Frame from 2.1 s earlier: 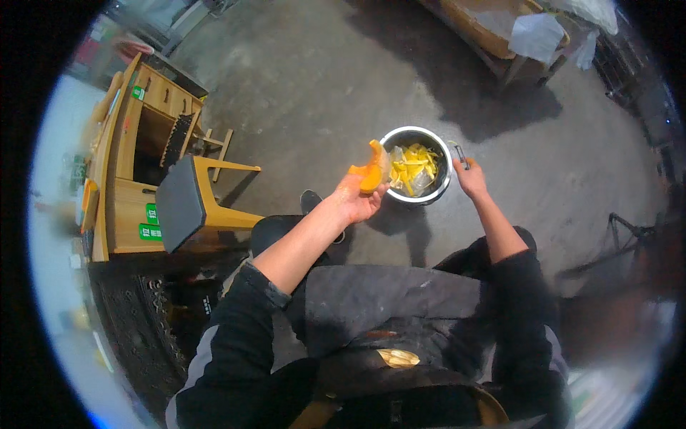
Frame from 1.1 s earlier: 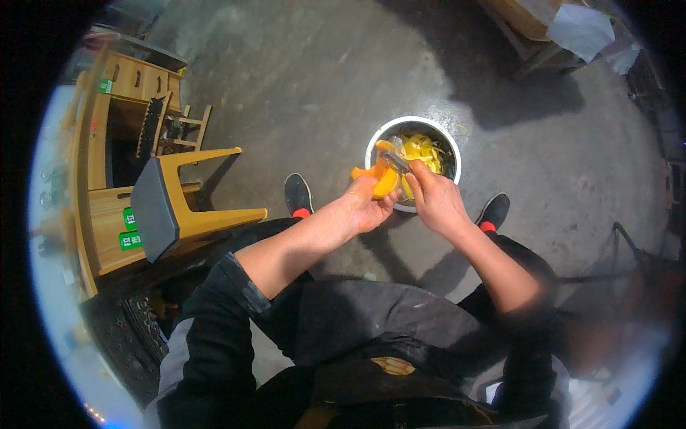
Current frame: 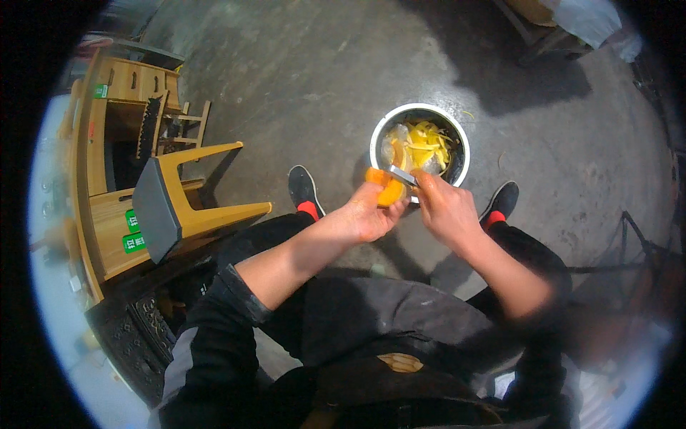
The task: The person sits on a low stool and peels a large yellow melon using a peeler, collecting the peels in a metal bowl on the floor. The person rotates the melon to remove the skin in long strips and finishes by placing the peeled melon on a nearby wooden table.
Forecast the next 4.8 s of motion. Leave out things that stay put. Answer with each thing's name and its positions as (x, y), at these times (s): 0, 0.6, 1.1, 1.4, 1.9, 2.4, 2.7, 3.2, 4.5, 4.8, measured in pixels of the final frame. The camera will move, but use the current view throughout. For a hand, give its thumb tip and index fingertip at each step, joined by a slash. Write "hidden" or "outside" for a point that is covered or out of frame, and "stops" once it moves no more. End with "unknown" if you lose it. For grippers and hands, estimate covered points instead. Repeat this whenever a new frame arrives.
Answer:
yellow melon wedge: (389, 184) (390, 193) (382, 189) (380, 188) (369, 183) (386, 196) (398, 187) (384, 176) (390, 186) (385, 183)
metal peeler: (402, 176) (417, 166) (399, 186) (390, 179) (379, 178) (402, 166) (398, 172) (391, 184) (383, 210) (387, 193)
left hand: (389, 182)/(403, 183) (382, 204)/(397, 204) (376, 187)/(395, 189) (377, 183)/(394, 182) (366, 186)/(381, 189) (377, 206)/(394, 206) (382, 210)/(406, 209) (379, 189)/(396, 190) (376, 201)/(394, 202) (378, 200)/(392, 201)
right hand: (417, 193)/(417, 175) (423, 175)/(425, 175) (411, 199)/(417, 196) (404, 195)/(411, 190) (390, 192)/(396, 187) (408, 173)/(409, 174) (420, 176)/(421, 188) (402, 200)/(410, 194) (404, 216)/(414, 213) (402, 206)/(408, 203)

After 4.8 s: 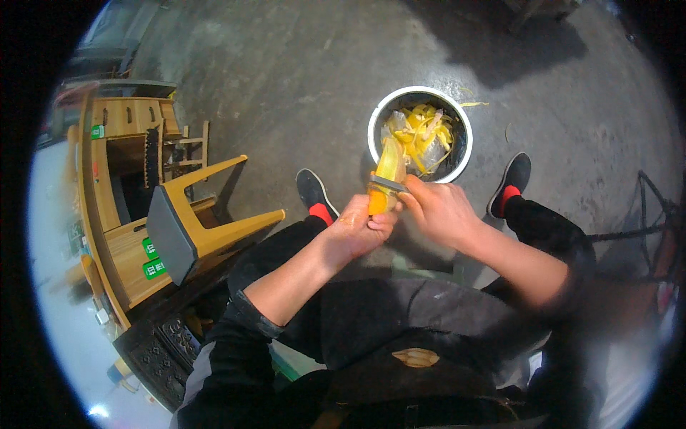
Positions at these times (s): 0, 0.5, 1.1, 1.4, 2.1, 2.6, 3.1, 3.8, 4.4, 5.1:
yellow melon wedge: (387, 175) (392, 196) (389, 183) (386, 192) (393, 193) (384, 183) (381, 189) (367, 162) (371, 163) (372, 166)
metal peeler: (389, 184) (403, 160) (387, 192) (398, 160) (427, 158) (393, 181) (418, 159) (511, 134) (464, 86) (458, 105)
left hand: (383, 193)/(398, 192) (387, 211)/(403, 211) (384, 207)/(403, 209) (381, 207)/(397, 219) (386, 216)/(402, 225) (378, 201)/(401, 206) (373, 207)/(399, 211) (355, 169)/(389, 182) (360, 174)/(389, 184) (368, 177)/(391, 189)
right hand: (406, 196)/(412, 192) (415, 168)/(421, 174) (407, 199)/(415, 193) (414, 177)/(423, 172) (433, 157)/(437, 168) (409, 193)/(418, 188) (428, 164)/(431, 180) (501, 138)/(509, 144) (470, 92)/(474, 91) (463, 114)/(470, 110)

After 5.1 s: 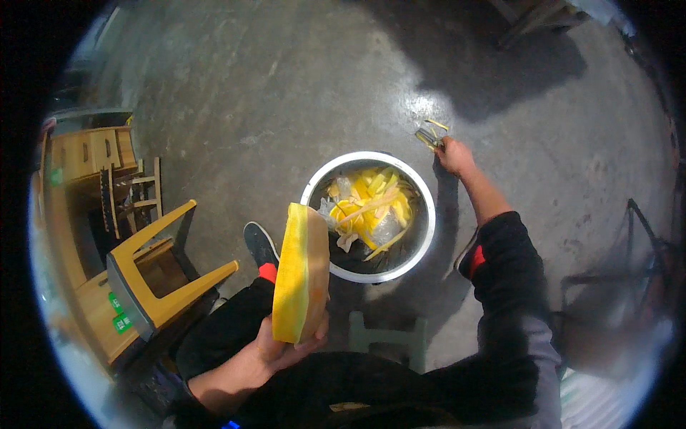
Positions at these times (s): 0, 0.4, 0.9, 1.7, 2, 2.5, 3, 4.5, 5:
yellow melon wedge: (301, 272) (297, 272) (304, 273) (301, 282) (312, 293) (329, 351) (314, 302) (340, 275) (364, 262)
metal peeler: (429, 139) (454, 116) (450, 109) (477, 139) (413, 197) (389, 254) (364, 236) (407, 194) (416, 189)
short thin peel strip: (437, 123) (437, 123) (434, 123) (457, 124) hidden hidden hidden hidden hidden
left hand: (294, 294)/(325, 297) (290, 294)/(323, 298) (294, 293)/(327, 297) (300, 316)/(321, 309) (313, 315)/(333, 309) (321, 362)/(365, 377) (257, 297)/(325, 285) (318, 272)/(353, 276) (362, 317)/(354, 294)
right hand: (435, 151)/(443, 145) (438, 150)/(441, 152) (442, 128)/(453, 120) (455, 141)/(458, 144) (416, 215)/(422, 203) (390, 277)/(375, 277) (357, 267)/(362, 264) (409, 217)/(394, 219) (406, 204)/(391, 202)

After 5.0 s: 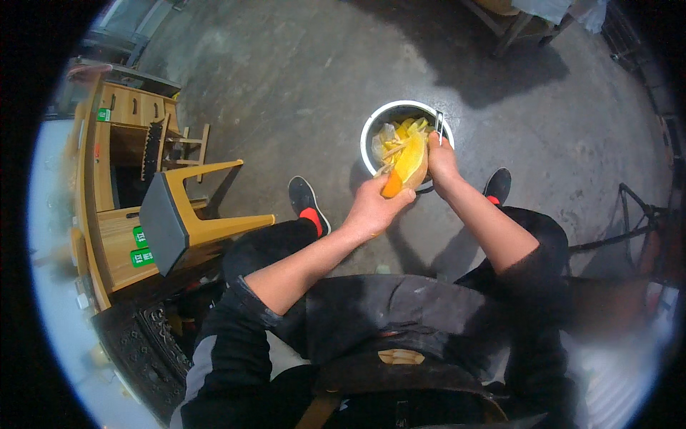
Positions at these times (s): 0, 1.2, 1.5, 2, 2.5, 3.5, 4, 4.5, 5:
yellow melon wedge: (407, 166) (384, 156) (380, 159) (378, 163) (371, 166) (368, 160) (371, 162) (360, 173) (364, 173)
metal peeler: (439, 125) (385, 168) (384, 158) (397, 151) (378, 156) (374, 154) (408, 159) (369, 161) (394, 149)
left hand: (410, 191)/(402, 183) (392, 175)/(384, 162) (392, 172)/(382, 163) (386, 177)/(378, 167) (382, 174)/(375, 169) (375, 176)/(367, 168) (368, 183)/(362, 167) (362, 190)/(356, 179) (358, 200)/(351, 183)
right hand: (434, 133)/(423, 138) (396, 178)/(409, 179) (396, 170)/(405, 171) (408, 164)/(410, 164) (393, 166)/(395, 171) (387, 167)/(394, 171) (413, 162)/(411, 176) (385, 169)/(388, 177) (401, 163)/(401, 170)

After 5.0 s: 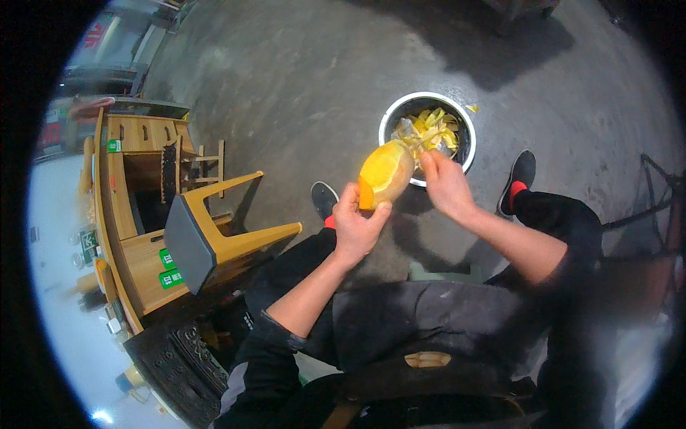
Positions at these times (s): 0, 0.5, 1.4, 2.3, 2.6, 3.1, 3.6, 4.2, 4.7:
yellow melon wedge: (386, 174) (396, 185) (388, 179) (394, 188) (390, 194) (395, 204) (391, 203) (377, 179) (384, 187)
metal peeler: (414, 145) hidden hidden hidden (410, 148) (434, 138) (410, 153) (393, 175) hidden
left hand: (382, 202)/(373, 186) (388, 217)/(376, 203) (379, 216)/(370, 198) (389, 231)/(370, 220) (387, 231)/(369, 220) (389, 247)/(374, 227) (388, 243)/(374, 227) (381, 209)/(366, 201) (383, 213)/(367, 201)
right hand: (423, 159)/(423, 166) (427, 164)/(431, 181) (427, 172)/(427, 187) (427, 162)/(431, 187) (423, 160)/(425, 164) (439, 142)/(442, 154) (425, 162)/(431, 172) (413, 189)/(419, 191) (419, 166)/(423, 183)

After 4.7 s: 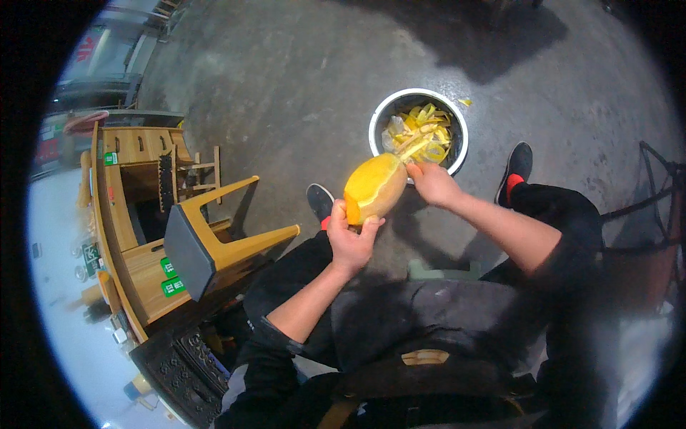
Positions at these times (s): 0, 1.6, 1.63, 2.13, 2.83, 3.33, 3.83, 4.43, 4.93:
yellow melon wedge: (375, 188) (369, 185) (371, 184) (366, 179) (364, 178) (376, 177) (372, 175) (374, 177) (368, 183)
metal peeler: hidden (393, 149) (392, 149) (386, 156) (416, 154) (414, 124) (408, 130) (414, 135) (381, 169)
left hand: (375, 214)/(359, 202) (369, 220)/(351, 210) (371, 222)/(352, 212) (370, 213)/(353, 204) (366, 215)/(350, 195) (357, 192)/(365, 176) (350, 179)/(363, 170) (372, 185)/(370, 171) (368, 185)/(369, 173)
right hand: (411, 164)/(416, 181) (405, 157)/(407, 167) (408, 153)/(410, 165) (401, 173)/(407, 181) (419, 159)/(416, 181) (402, 141)/(411, 153) (395, 143)/(397, 149) (397, 149)/(409, 161) (398, 175)/(401, 177)

